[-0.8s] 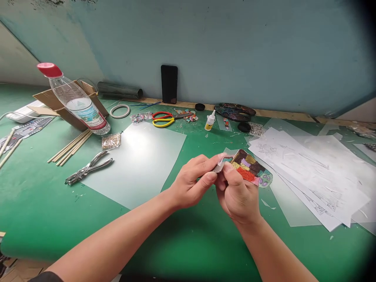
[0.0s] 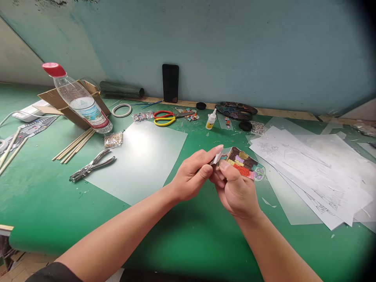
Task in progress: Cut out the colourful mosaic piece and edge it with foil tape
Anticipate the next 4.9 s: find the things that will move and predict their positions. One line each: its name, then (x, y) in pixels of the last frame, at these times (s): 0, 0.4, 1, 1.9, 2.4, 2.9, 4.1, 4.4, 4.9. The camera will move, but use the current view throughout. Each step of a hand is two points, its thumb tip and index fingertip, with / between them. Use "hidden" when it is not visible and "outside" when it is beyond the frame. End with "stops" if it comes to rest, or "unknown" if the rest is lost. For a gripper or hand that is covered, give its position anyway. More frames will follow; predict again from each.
colourful mosaic plastic piece: (241, 163) (235, 165) (249, 160) (249, 162) (240, 167) (244, 162) (239, 164) (239, 163) (246, 160)
black and teal utility knife: (214, 162) (205, 150) (217, 164) (219, 165) (213, 160) (214, 162) (214, 159) (200, 153) (213, 162)
left hand: (211, 169)/(225, 147) (205, 153)/(213, 134) (213, 172)/(231, 152) (214, 174)/(229, 153) (210, 164)/(222, 145) (208, 168)/(223, 151) (210, 159)/(222, 144) (200, 147)/(208, 136) (210, 165)/(223, 152)
right hand: (217, 160)/(225, 182) (212, 163)/(220, 184) (228, 156)/(228, 179) (226, 157)/(225, 179) (215, 163)/(218, 184) (222, 158)/(222, 178) (216, 162)/(220, 180) (217, 160)/(223, 179) (226, 159)/(233, 175)

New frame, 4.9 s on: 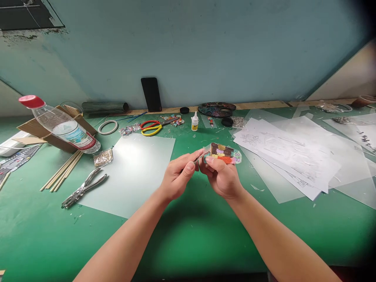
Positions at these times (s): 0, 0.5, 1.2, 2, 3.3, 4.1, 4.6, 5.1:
colourful mosaic plastic piece: (223, 154) (218, 156) (211, 140) (216, 140) (228, 146) (222, 145) stops
black and teal utility knife: (197, 161) (183, 164) (182, 163) (202, 161) (202, 162) (201, 162) stops
left hand: (194, 165)/(205, 150) (199, 159)/(196, 166) (190, 157)/(197, 150) (199, 169)/(205, 147) (200, 166)/(210, 150) (199, 164)/(209, 150) (197, 164)/(207, 148) (194, 166)/(204, 151)
right hand: (205, 157)/(215, 169) (201, 165)/(211, 171) (203, 150)/(206, 164) (205, 150)/(210, 163) (208, 152)/(211, 176) (205, 153)/(212, 175) (204, 153)/(211, 175) (208, 153)/(209, 174)

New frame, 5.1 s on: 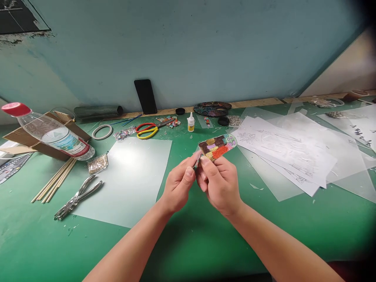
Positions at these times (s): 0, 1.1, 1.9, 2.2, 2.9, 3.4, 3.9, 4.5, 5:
left hand: (191, 169)/(200, 152) (195, 171)/(205, 151) (197, 172)/(207, 151) (196, 171)/(204, 150) (195, 171)/(203, 150) (195, 171)/(203, 151) (194, 168)/(206, 151) (196, 172)/(212, 164) (196, 172)/(206, 150)
right hand: (203, 155)/(206, 177) (204, 156)/(208, 177) (203, 155)/(208, 179) (202, 156)/(208, 179) (199, 157)/(210, 177) (197, 156)/(210, 176) (203, 153)/(213, 181) (203, 158)/(215, 176) (203, 159)/(216, 180)

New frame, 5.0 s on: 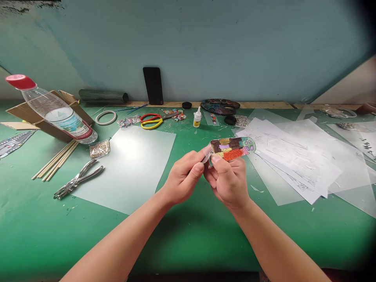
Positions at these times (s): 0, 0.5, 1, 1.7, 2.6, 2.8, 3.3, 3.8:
colourful mosaic plastic piece: (231, 149) (230, 149) (228, 149) (227, 149) (208, 151) (197, 141) (194, 138) (203, 136)
black and teal utility knife: (206, 160) (205, 159) (205, 159) (204, 158) (181, 160) (180, 159) (178, 156) (195, 159)
left hand: (201, 167)/(214, 145) (202, 166)/(214, 147) (202, 164)/(217, 158) (203, 163)/(212, 182) (200, 155)/(194, 163) (195, 148)/(193, 158) (193, 147)/(192, 157) (196, 163)/(210, 160)
right hand: (210, 155)/(221, 177) (210, 156)/(222, 177) (209, 156)/(219, 176) (207, 156)/(218, 178) (204, 163)/(212, 171) (219, 144)/(206, 152) (199, 148)/(200, 159) (207, 147)/(210, 161)

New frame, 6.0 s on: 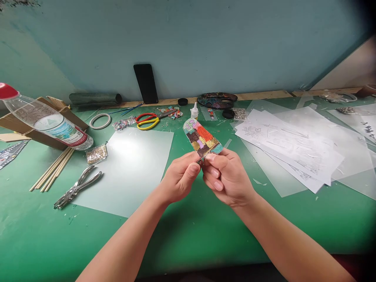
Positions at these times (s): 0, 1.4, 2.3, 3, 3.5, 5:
colourful mosaic plastic piece: (201, 139) (193, 147) (197, 114) (209, 125) (201, 115) (216, 123)
black and teal utility knife: (200, 162) (194, 169) (207, 156) (222, 154) (223, 147) (231, 143)
left hand: (199, 165)/(197, 177) (187, 154)/(204, 163) (200, 124)/(203, 135) (219, 130)/(209, 143) (212, 119)/(206, 137) (229, 129)/(218, 154)
right hand: (204, 157)/(213, 167) (202, 159)/(209, 171) (216, 137)/(208, 138) (221, 129)/(221, 140) (214, 135)/(218, 131) (230, 149)/(221, 154)

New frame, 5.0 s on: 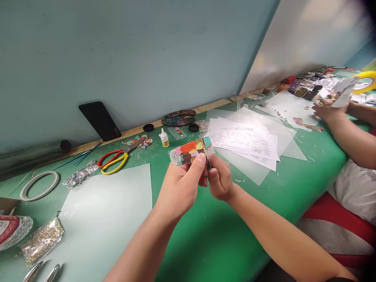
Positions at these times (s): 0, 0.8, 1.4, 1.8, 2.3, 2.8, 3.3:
colourful mosaic plastic piece: (190, 152) (191, 153) (195, 156) (195, 156) (195, 158) (195, 157) (199, 159)
left hand: (203, 155)/(202, 181) (204, 154)/(200, 183) (206, 157)/(207, 183) (208, 157)/(208, 185) (212, 159)/(207, 180) (212, 161)/(217, 174) (214, 162)/(217, 180)

